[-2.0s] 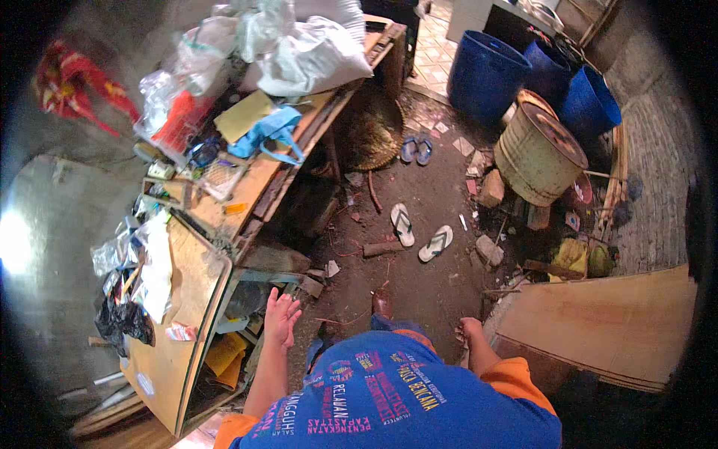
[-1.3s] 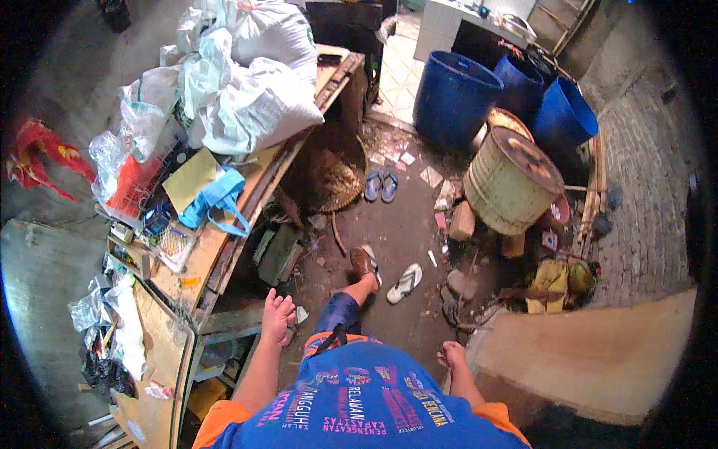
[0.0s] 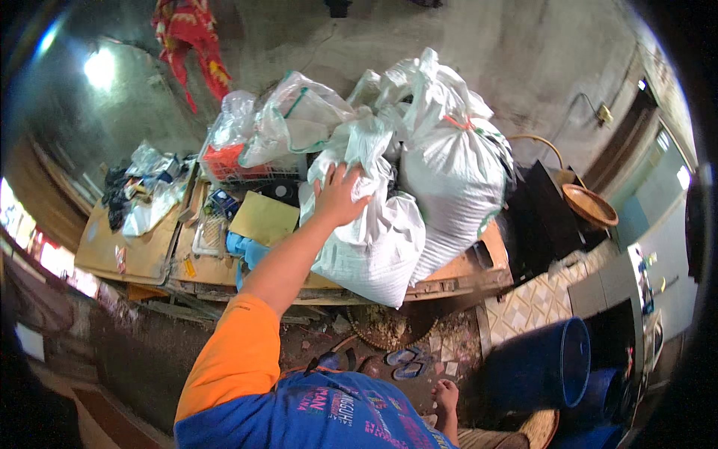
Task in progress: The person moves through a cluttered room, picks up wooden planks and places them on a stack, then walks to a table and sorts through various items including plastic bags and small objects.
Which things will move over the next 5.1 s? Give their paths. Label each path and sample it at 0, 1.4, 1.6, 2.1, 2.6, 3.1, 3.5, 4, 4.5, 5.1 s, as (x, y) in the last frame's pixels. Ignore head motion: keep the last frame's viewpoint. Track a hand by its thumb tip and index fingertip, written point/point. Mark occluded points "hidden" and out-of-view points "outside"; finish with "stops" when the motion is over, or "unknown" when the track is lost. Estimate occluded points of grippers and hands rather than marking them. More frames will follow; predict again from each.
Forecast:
translucent sack with green trim: (294, 116) (290, 120) (289, 118) (299, 101) stops
full white woven sack with loose top: (368, 230) (358, 224) (346, 239) (363, 219) (361, 221) (351, 223) (346, 209) (353, 207) stops
full white woven sack tied with red string: (451, 180) (451, 180) (451, 180) (446, 148) (461, 177) (449, 176) (451, 174) (457, 173) (446, 178) (456, 173)
open white woven sack: (381, 90) (381, 90) (381, 90) (381, 90) (381, 90) (381, 90) (381, 90) (381, 90) (406, 89) (364, 63)
left hand: (369, 201)/(360, 171) (360, 236)/(341, 212) (363, 248)/(350, 234) (363, 238)/(349, 230) (358, 241)/(340, 219) (348, 248)/(328, 224) (320, 249)/(321, 226) (377, 92)/(377, 69) (381, 101)/(377, 70) (300, 62)/(287, 57)
right hand: (438, 383)/(438, 384) (334, 132)/(341, 126) (282, 164)/(297, 151) (373, 95)/(378, 74) (448, 154)/(449, 138) (440, 172)/(441, 162) (429, 168)/(434, 158) (431, 164)/(440, 162) (437, 173)/(439, 162) (444, 168)/(446, 163)

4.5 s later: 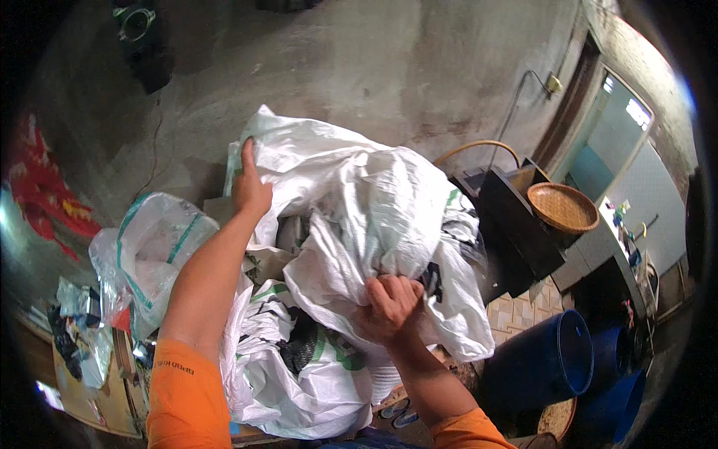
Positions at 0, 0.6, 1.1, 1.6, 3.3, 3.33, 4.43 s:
translucent sack with green trim: (159, 247) (159, 247) (159, 247) (136, 290) (184, 270) stops
full white woven sack tied with red string: (387, 253) (362, 241) (368, 247) (366, 264) (352, 261) (349, 262) (352, 291)
open white woven sack: (294, 163) (230, 135) (223, 145) (239, 165) stops
left hand: (269, 184)/(248, 141) (152, 162)/(138, 159) (189, 199)/(173, 191) (190, 299)/(169, 264) (156, 289)/(147, 268) (157, 290)/(146, 269) (159, 354)/(144, 345)
right hand: (372, 300)/(371, 286) (380, 289)/(382, 281) (384, 285)/(401, 272) (391, 277)/(406, 265) (386, 281)/(408, 265) (385, 281)/(407, 265) (387, 266)/(404, 252)

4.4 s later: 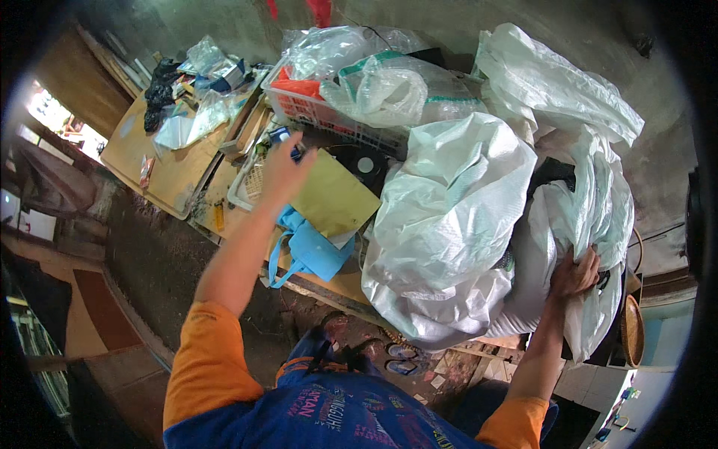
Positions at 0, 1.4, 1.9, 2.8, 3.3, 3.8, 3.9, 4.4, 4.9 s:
full white woven sack tied with red string: (572, 241) (558, 160) stops
black boxy object: (426, 56) (426, 56) (426, 56) (399, 68) (387, 74) (393, 67) (394, 54) (443, 35) (437, 52)
left hand: (313, 153)/(298, 135) (265, 351)/(242, 343) (256, 303)/(240, 297) (252, 247)/(238, 257) stops
right hand: (573, 244)/(587, 245) (429, 230)/(448, 188) (441, 197)/(463, 181) (415, 70)/(403, 63) (412, 88)/(389, 62) (435, 79)/(417, 44) (437, 71)/(428, 32) (458, 62)/(465, 26) (463, 65)/(463, 35)

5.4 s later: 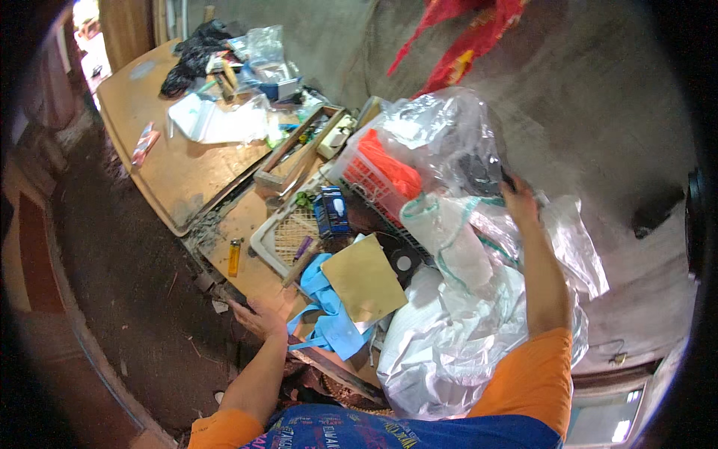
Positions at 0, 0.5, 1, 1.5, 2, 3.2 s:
translucent sack with green trim: (460, 236) (467, 234) (464, 225) (459, 219) stops
full white woven sack tied with red string: (576, 331) (576, 331) (576, 331) (576, 331) (539, 370) (552, 366)
black boxy object: (491, 176) (507, 191) (507, 191) (507, 191) (507, 191) hidden
left hand: (249, 299)/(230, 301) (252, 298)/(231, 299) (247, 292)/(225, 298) (246, 289)/(224, 292) (232, 286)/(210, 284) (554, 278)/(583, 257)
right hand: (502, 190)/(514, 175) (490, 255)/(491, 241) (503, 268)/(508, 244) (470, 408)/(504, 395) (524, 396)/(551, 390) (492, 380)/(506, 382)

